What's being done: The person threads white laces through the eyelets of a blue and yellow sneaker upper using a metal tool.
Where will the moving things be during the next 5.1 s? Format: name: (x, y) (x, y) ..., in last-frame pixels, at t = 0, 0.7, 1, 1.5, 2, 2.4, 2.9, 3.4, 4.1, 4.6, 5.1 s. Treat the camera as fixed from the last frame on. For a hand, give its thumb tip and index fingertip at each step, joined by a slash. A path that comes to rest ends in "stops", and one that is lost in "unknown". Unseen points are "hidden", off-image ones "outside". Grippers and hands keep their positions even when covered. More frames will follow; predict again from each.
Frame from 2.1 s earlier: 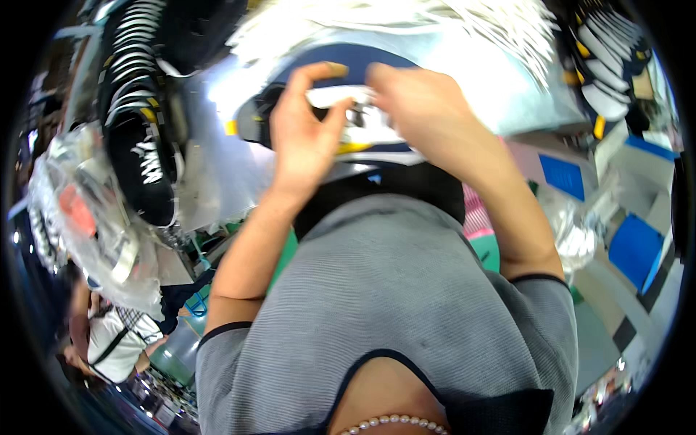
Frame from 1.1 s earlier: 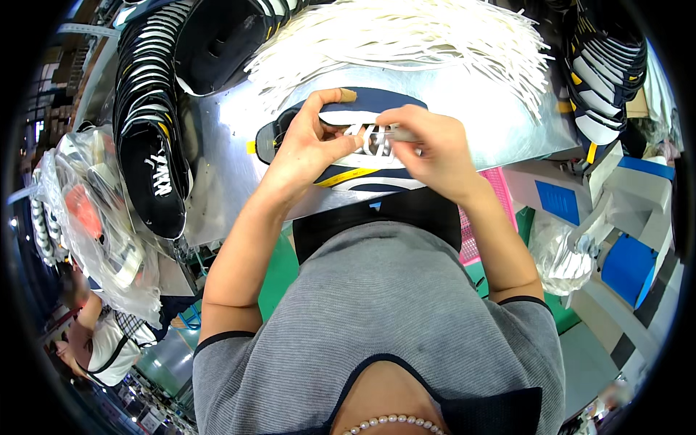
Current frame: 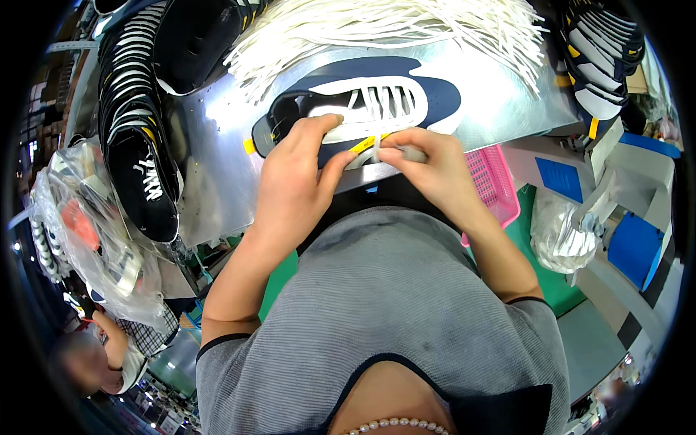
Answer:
navy, white and yellow sneaker upper: (357, 111) (340, 103) (346, 102) (334, 113) (344, 117) (284, 164) (134, 200) (155, 163) (141, 163) stops
navy, white and yellow sneaker upper: hidden hidden hidden hidden hidden hidden hidden hidden (212, 40) (111, 120) (307, 132)
white shoelace: (381, 109) (362, 98) (369, 91) (363, 100) (382, 107) (301, 143) (127, 204) (129, 190) (131, 171) stops
metal lacing hook tool: (405, 154) (395, 126) (394, 138) (428, 89) (404, 55) (345, 74) (328, 117) (356, 103) (367, 36) (310, 44) (340, 74)
left hand: (344, 149)/(336, 116) (355, 129)/(337, 114) (357, 132)/(343, 118) (349, 147)/(339, 117) (323, 175)/(324, 148) (245, 213)/(259, 174) (170, 113)/(136, 137) (165, 98)/(147, 112) (267, 12)/(253, 3) (99, 147)/(104, 115) (213, 175)/(209, 159)
right hand: (386, 152)/(391, 144) (372, 130)/(381, 116) (389, 139)/(394, 133) (419, 100)/(421, 102) (404, 60)/(398, 57) (346, 76)/(334, 80) (333, 111)/(326, 117) (338, 110)/(339, 101) (343, 39)/(345, 30) (299, 50)/(308, 48) unknown

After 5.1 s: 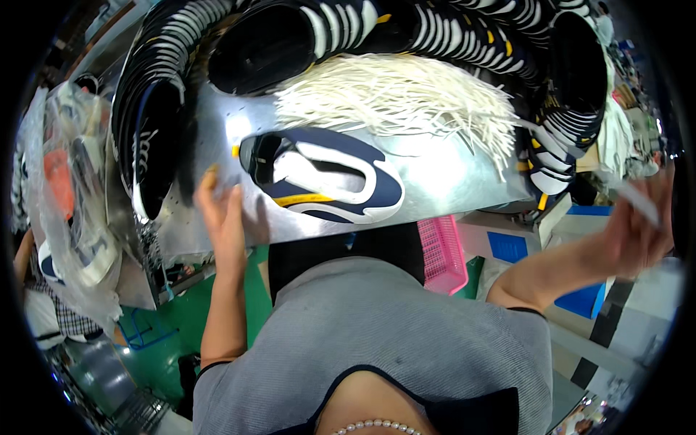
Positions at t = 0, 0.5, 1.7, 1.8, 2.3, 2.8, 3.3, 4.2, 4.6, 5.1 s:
navy, white and yellow sneaker upper: (323, 176) (309, 192) (320, 165) (321, 165) (289, 172) (303, 152) (302, 115) (325, 169) stops
white shoelace: (565, 147) (396, 161) (437, 218) (439, 218) (380, 217) (379, 200) (327, 132) (370, 176) (362, 175) (355, 156)
metal lacing hook tool: (358, 136) (378, 170) (369, 174) (372, 174) (418, 154) (397, 126) (367, 169) (394, 146) (381, 148) (371, 188)
left hand: (228, 190)/(227, 174) (322, 160)/(308, 181) (348, 160)/(350, 156) (346, 159)/(349, 156) (320, 180)/(325, 172) (324, 193)/(313, 173) (299, 153)/(295, 138) (334, 186)/(334, 169) (350, 175)/(336, 173) (344, 169)/(330, 170)
right hand: (673, 201)/(664, 189) (360, 167)/(356, 168) (373, 175)/(370, 171) (372, 175)/(370, 172) (394, 161)/(400, 140) (368, 134)/(377, 120) (356, 172)/(356, 166) (368, 154)/(365, 142) (368, 149)/(372, 140) (366, 188)/(370, 189)

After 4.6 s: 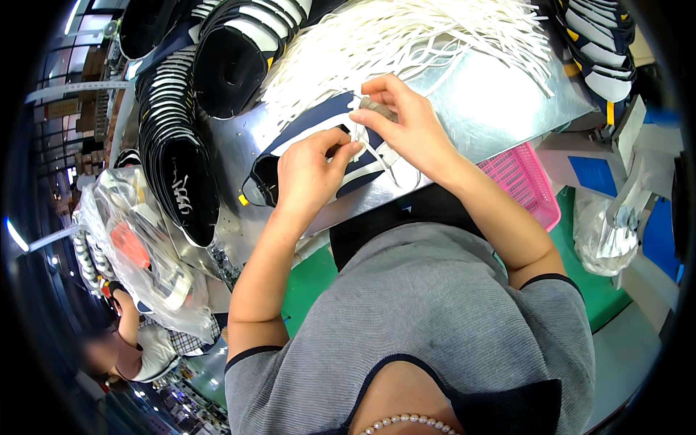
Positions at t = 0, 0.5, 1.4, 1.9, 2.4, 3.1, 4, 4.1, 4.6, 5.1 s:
navy, white and yellow sneaker upper: (321, 150) (327, 148) (319, 150) (332, 155) (335, 140) (356, 137) (358, 147) (359, 147) (358, 146) (353, 141)
white shoelace: (370, 144) (359, 125) (375, 194) (383, 183) (384, 179) (353, 151) (398, 156) (401, 159) (399, 161) (401, 172)
metal lacing hook tool: (376, 108) (386, 154) (419, 101) (431, 115) (441, 116) (474, 98) (401, 119) (400, 122) (412, 130) hidden
left hand: (358, 147)/(346, 150) (352, 143)/(340, 148) (332, 166)/(347, 167) (335, 159)/(337, 155) (301, 151)/(298, 148) (302, 135)/(297, 128) (379, 124)/(373, 121) (380, 127)/(370, 117) (380, 134)/(371, 125) (375, 136)/(380, 147)
right hand: (358, 116)/(365, 103) (379, 157)/(387, 155) (383, 128)/(407, 99) (397, 128)/(419, 111) (410, 128)/(426, 112) (444, 100)/(458, 90) (390, 134)/(396, 100) (389, 137)/(396, 102) (408, 130)/(410, 127) (390, 131)/(393, 125)

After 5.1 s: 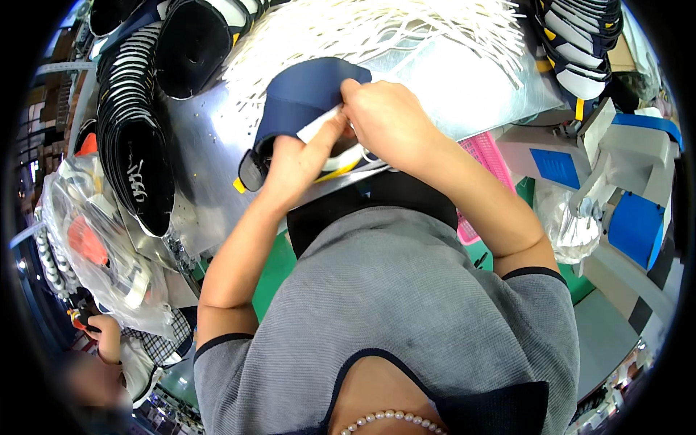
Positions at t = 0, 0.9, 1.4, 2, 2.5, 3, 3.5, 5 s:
navy, white and yellow sneaker upper: (315, 122) (320, 124) (319, 125) (327, 122) (326, 125) (328, 125) (331, 125) (310, 149)
white shoelace: (364, 156) (295, 119) (332, 123) (355, 118) (354, 128) (359, 126) (362, 123) (352, 155)
metal lacing hook tool: hidden hidden (366, 96) (373, 155) (359, 145) (372, 151) (379, 154) (344, 108)
left hand: (339, 117)/(343, 129) (229, 191)/(222, 173) (331, 155)/(320, 147) (339, 146)/(317, 140) (348, 155)/(330, 146) (350, 152)/(328, 144) (350, 151)/(331, 143) (327, 145)/(302, 120)
right hand: (354, 113)/(358, 107) (360, 79)/(362, 66) (355, 101)/(359, 90) (371, 157)/(376, 152) (363, 146)/(367, 143) (375, 154)/(378, 152) (379, 154)/(385, 156) (324, 123)/(324, 120)

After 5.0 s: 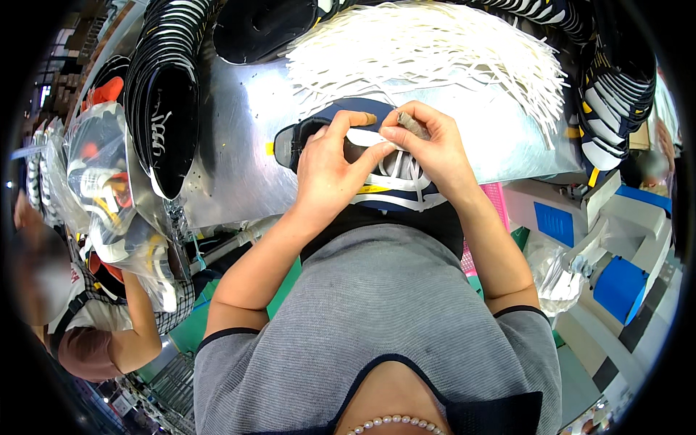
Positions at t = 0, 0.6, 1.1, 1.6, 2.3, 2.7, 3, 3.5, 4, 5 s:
navy, white and yellow sneaker upper: (364, 152) (365, 146) (365, 136) (361, 133) (302, 75) (309, 83) (296, 83) (327, 125) (334, 124) (330, 129)
white shoelace: (405, 169) (391, 170) (403, 143) (393, 132) (353, 98) (355, 92) (362, 108) (358, 123) (369, 131) (363, 161)
metal lacing hook tool: (411, 124) (399, 152) (439, 150) (437, 138) (403, 209) (395, 113) (389, 215) (390, 119) (404, 163) (365, 127)
left hand: (383, 153)/(364, 123) (378, 159)/(377, 131) (370, 128)/(360, 100) (380, 169)/(371, 142) (325, 114)/(314, 101) (331, 125)/(324, 113) (324, 128)/(323, 103) (359, 153)/(342, 129) (360, 144)/(342, 133) (352, 160)/(349, 153)
right hand: (389, 132)/(389, 129) (396, 154)/(405, 149) (418, 160)/(433, 146) (422, 143)/(432, 134) (386, 216)/(382, 193) (369, 119)/(372, 116) (372, 215)/(374, 207) (365, 121)/(370, 113) (386, 158)/(395, 146) (372, 145)/(359, 130)

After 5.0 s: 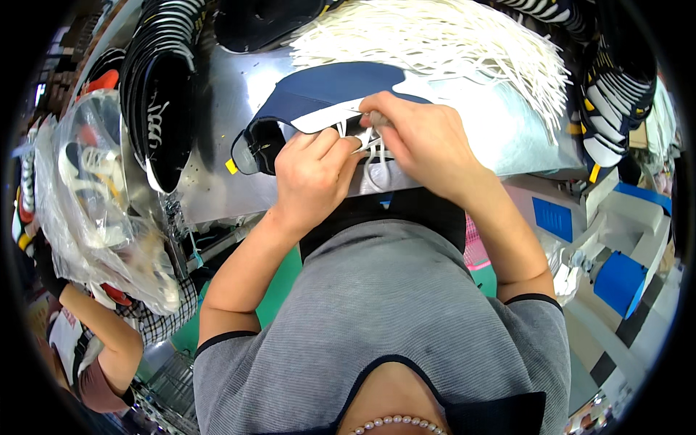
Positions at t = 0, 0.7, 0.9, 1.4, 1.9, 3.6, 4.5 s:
navy, white and yellow sneaker upper: (337, 120) (354, 130) (360, 132) (348, 137) (347, 135) (363, 128) (357, 120)
white shoelace: (372, 152) (387, 136) (401, 129) (384, 138) (381, 142) (371, 131) (383, 115)
metal lacing hook tool: (375, 117) (421, 76) (619, 30) (393, 100) (411, 131) (379, 249) (408, 150)
left hand: (358, 152)/(356, 144) (368, 161)/(365, 152) (369, 162)/(367, 147) (369, 124)/(341, 101) (364, 133)/(349, 103) (365, 102)/(355, 83) (359, 154)/(353, 139)
right hand: (382, 136)/(368, 120) (409, 81)/(399, 63) (560, 19)/(552, 2) (371, 111)/(368, 106) (397, 131)/(400, 123) (365, 225)/(354, 221) (383, 153)/(387, 151)

